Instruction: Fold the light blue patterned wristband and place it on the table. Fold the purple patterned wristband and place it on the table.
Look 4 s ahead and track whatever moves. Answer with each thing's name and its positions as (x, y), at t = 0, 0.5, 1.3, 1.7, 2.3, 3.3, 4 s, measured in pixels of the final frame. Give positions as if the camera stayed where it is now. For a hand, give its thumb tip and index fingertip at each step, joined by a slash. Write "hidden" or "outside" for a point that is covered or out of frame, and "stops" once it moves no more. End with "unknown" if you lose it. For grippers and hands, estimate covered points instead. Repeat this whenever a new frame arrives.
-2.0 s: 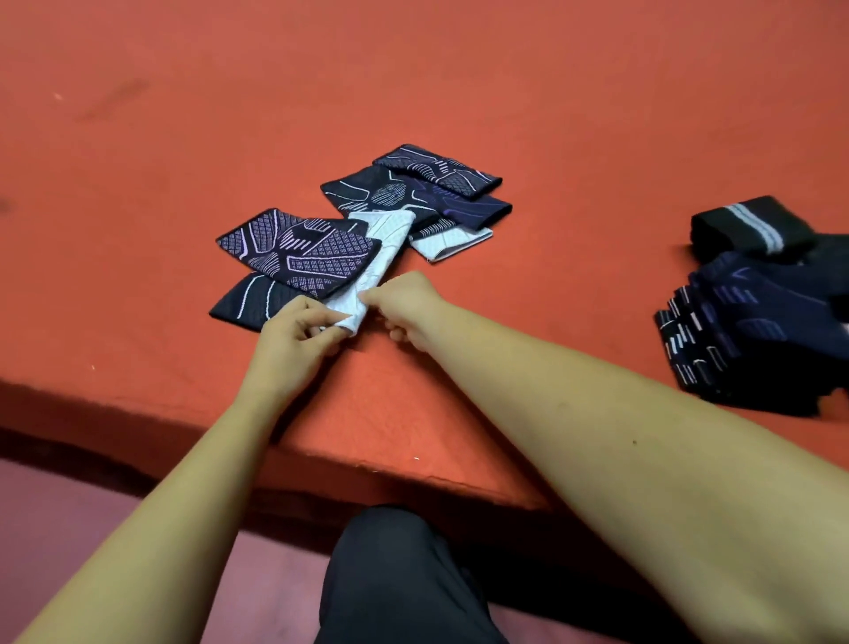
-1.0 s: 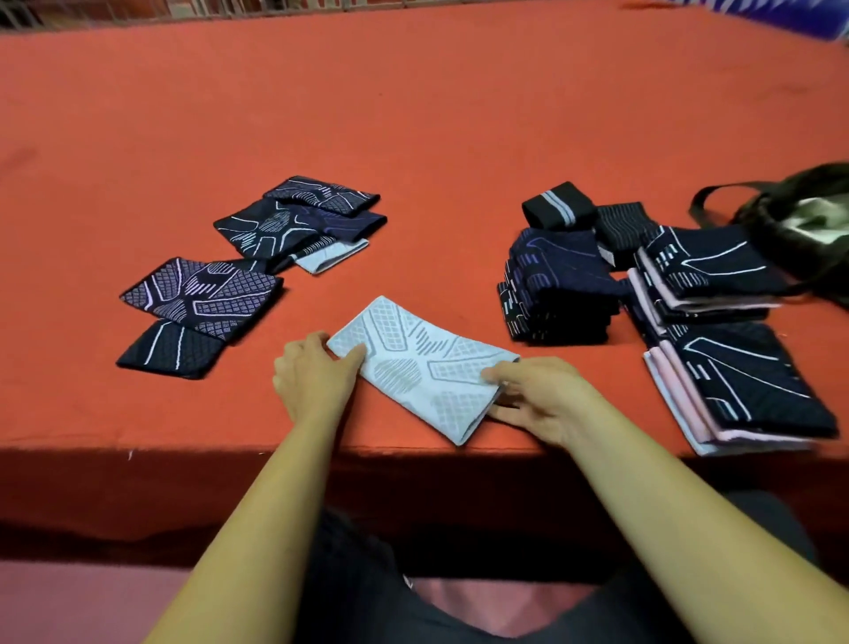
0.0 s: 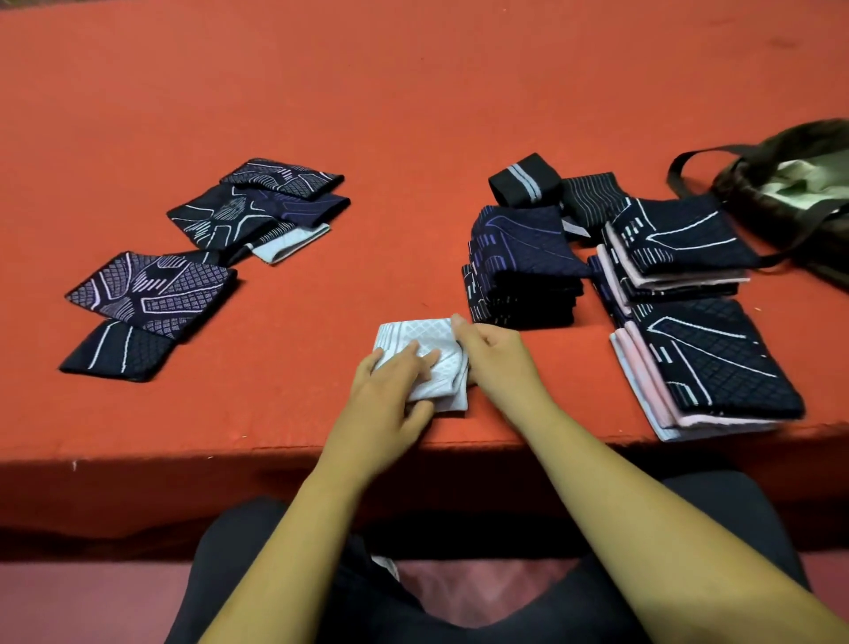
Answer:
light blue patterned wristband: (427, 359) (423, 363) (428, 362) (551, 344) (732, 351) (732, 337) (732, 337)
left hand: (424, 399)/(434, 360) (400, 336)/(405, 312) (402, 313)/(383, 306) (496, 288)/(502, 296) (668, 340)/(663, 298) (433, 262)/(442, 269) (176, 342)/(153, 326)
right hand: (448, 319)/(469, 358) (449, 327)/(474, 364) (444, 342)/(463, 358) (598, 268)/(596, 312) (749, 302)/(758, 303) (596, 200)/(582, 200) (234, 311)/(253, 297)

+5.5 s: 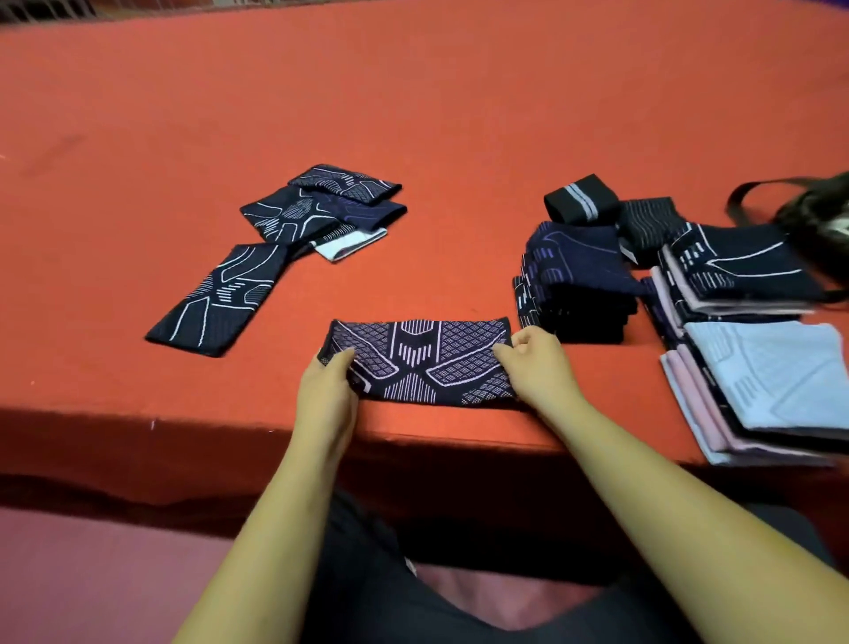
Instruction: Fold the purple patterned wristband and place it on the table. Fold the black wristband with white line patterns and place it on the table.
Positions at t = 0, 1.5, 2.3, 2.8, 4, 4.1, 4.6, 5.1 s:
purple patterned wristband: (419, 361) (475, 354) (530, 343) (761, 353) (786, 362) stops
left hand: (350, 348)/(352, 352) (457, 366)/(446, 324) (497, 315)/(507, 306) (729, 333)/(707, 322) (406, 275)/(414, 276) (339, 288)/(345, 291) (174, 336)/(154, 329) (211, 302)/(221, 290)
right hand: (498, 344)/(510, 350) (511, 343)/(518, 354) (578, 320)/(577, 323) (828, 318)/(832, 344) (546, 239)/(538, 246) (476, 255)/(475, 268) (277, 326)/(286, 318) (254, 293)/(267, 313)

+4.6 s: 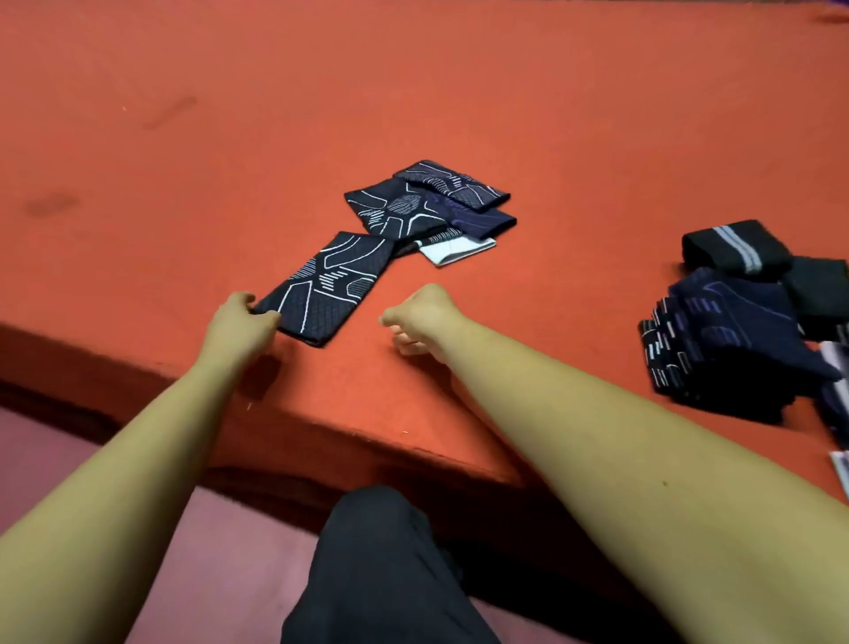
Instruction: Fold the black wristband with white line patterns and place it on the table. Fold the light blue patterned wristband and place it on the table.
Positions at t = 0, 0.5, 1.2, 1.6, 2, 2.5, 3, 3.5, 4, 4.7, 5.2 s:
black wristband with white lines: (325, 284) (331, 273) (493, 339) (548, 390) (604, 397) (602, 393) (653, 405) outside outside outside outside
left hand: (277, 316)/(256, 303) (325, 289)/(336, 278) (441, 336)/(448, 320) (505, 372)/(511, 337) (619, 422)/(610, 369) (601, 407)/(578, 361) (632, 357)/(643, 354) (805, 313)/(792, 323) outside (740, 228)/(725, 226) (425, 257)/(427, 260)
right hand: (382, 325)/(394, 318) (367, 287)/(372, 309) (585, 345)/(583, 339) (628, 384)/(629, 405) (651, 384)/(632, 406) (645, 386)/(648, 401) (732, 349)/(748, 406) outside outside outside (514, 226)/(516, 223)

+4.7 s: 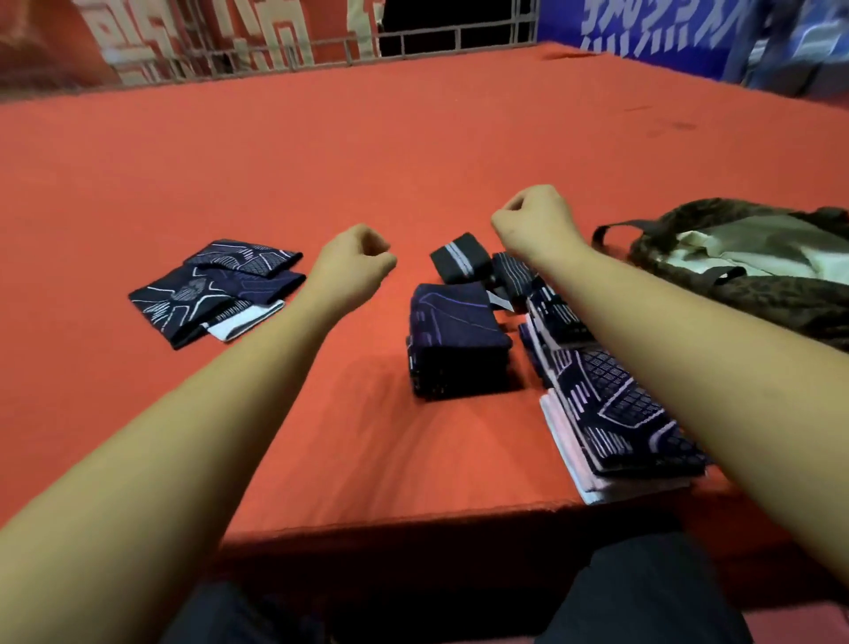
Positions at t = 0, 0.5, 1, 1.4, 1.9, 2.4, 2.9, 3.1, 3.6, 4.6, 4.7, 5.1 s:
light blue patterned wristband: (245, 320) (245, 320) (240, 317) (232, 337) (247, 375) (270, 437) (314, 419) (319, 421) (307, 424) (447, 310) (446, 310) (456, 308)
left hand: (390, 261)/(388, 260) (189, 344)/(189, 347) (225, 331)/(227, 336) (223, 361)/(224, 364) (208, 382)/(233, 376) (192, 435)/(211, 420) (305, 451)/(297, 401) (318, 460)/(304, 412) (275, 415)/(271, 403) (424, 311)/(403, 298) (423, 309)/(405, 300) (373, 290)/(371, 289)
right hand: (509, 222)/(508, 232) (261, 295)/(259, 292) (259, 302)/(260, 315) (261, 334)/(255, 333) (265, 341)/(235, 333) (341, 411)/(333, 400) (336, 377)/(328, 404) (333, 398)/(341, 416) (329, 409)/(331, 387) (487, 281)/(495, 270) (486, 284)/(491, 277) (453, 263)/(454, 269)

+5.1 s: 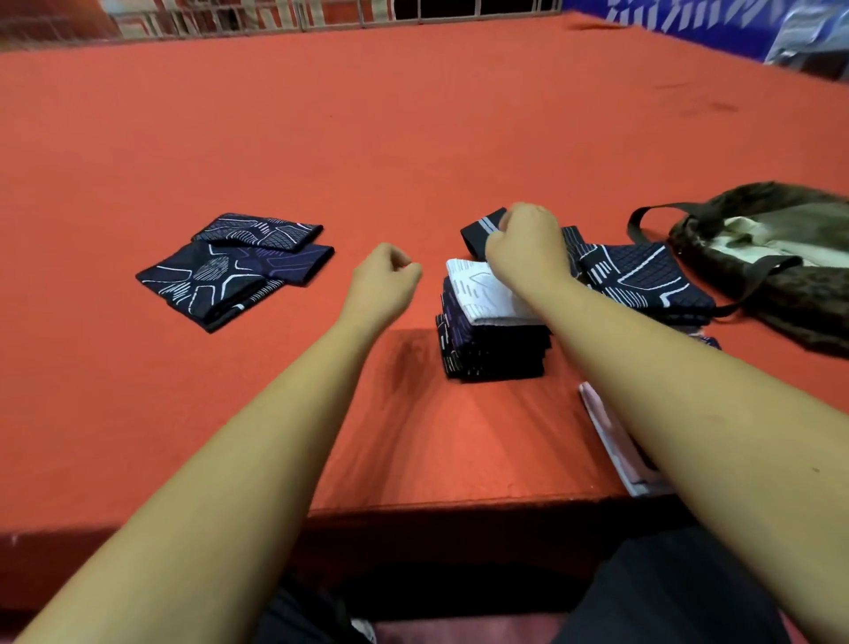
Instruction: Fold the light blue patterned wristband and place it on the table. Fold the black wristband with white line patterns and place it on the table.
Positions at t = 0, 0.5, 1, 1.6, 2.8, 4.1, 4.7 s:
black wristband with white lines: (202, 279) (202, 279) (203, 277) (205, 329) (345, 411) (358, 403) (409, 415)
left hand: (413, 266)/(410, 264) (188, 325)/(194, 327) (204, 305)/(196, 320) (222, 344)/(235, 358) (314, 416)/(302, 362) (338, 418)/(321, 365) (356, 416)/(337, 419)
right hand: (505, 240)/(505, 247) (287, 264)/(290, 259) (240, 286)/(259, 292) (248, 327)/(248, 322) (380, 389)/(381, 376) (366, 380)/(368, 369) (409, 356)/(423, 372)

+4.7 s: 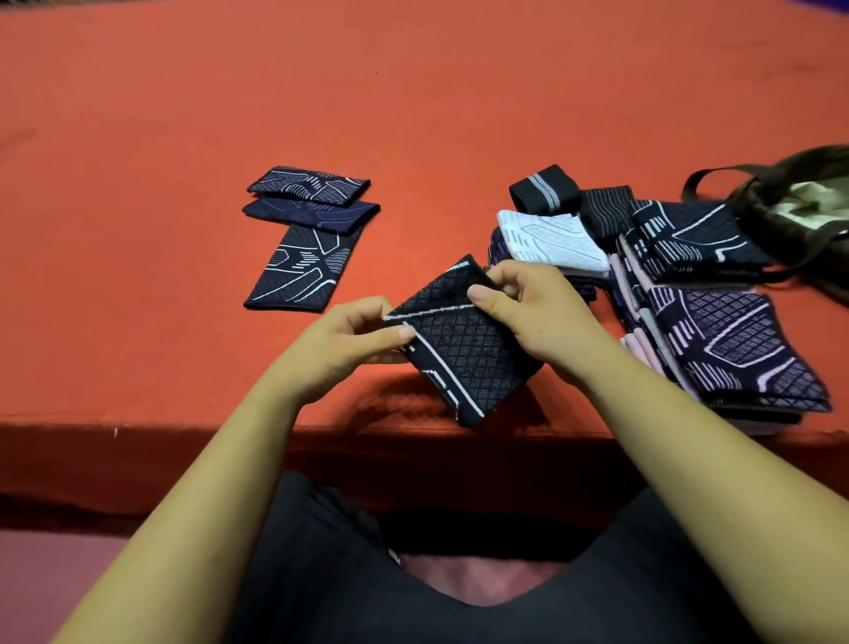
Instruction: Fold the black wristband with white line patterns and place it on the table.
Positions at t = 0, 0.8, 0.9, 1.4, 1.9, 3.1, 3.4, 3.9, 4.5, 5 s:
black wristband with white lines: (464, 343) (682, 268) (716, 275) (744, 343) (741, 332) stops
black wristband with white lines: (304, 267) (304, 267) (304, 267) (304, 267) (304, 267) (308, 266) (306, 290) (357, 319) (421, 354) (430, 353)
left hand: (417, 339)/(400, 339) (667, 289)/(627, 215) (694, 300)/(661, 219) (748, 348)/(689, 312) (717, 292)/(671, 249) (273, 291)/(273, 294) (306, 316)/(322, 308) (322, 335)/(337, 317) (379, 368)/(384, 318) (411, 372)/(424, 357)
right hand: (467, 289)/(479, 305) (734, 200)/(730, 247) (775, 215)/(763, 266) (772, 301)/(784, 291) (807, 264)/(785, 260) (314, 272)/(330, 290) (338, 301)/(339, 296) (409, 298)/(398, 292) (459, 332)/(453, 328) (457, 326)/(466, 350)

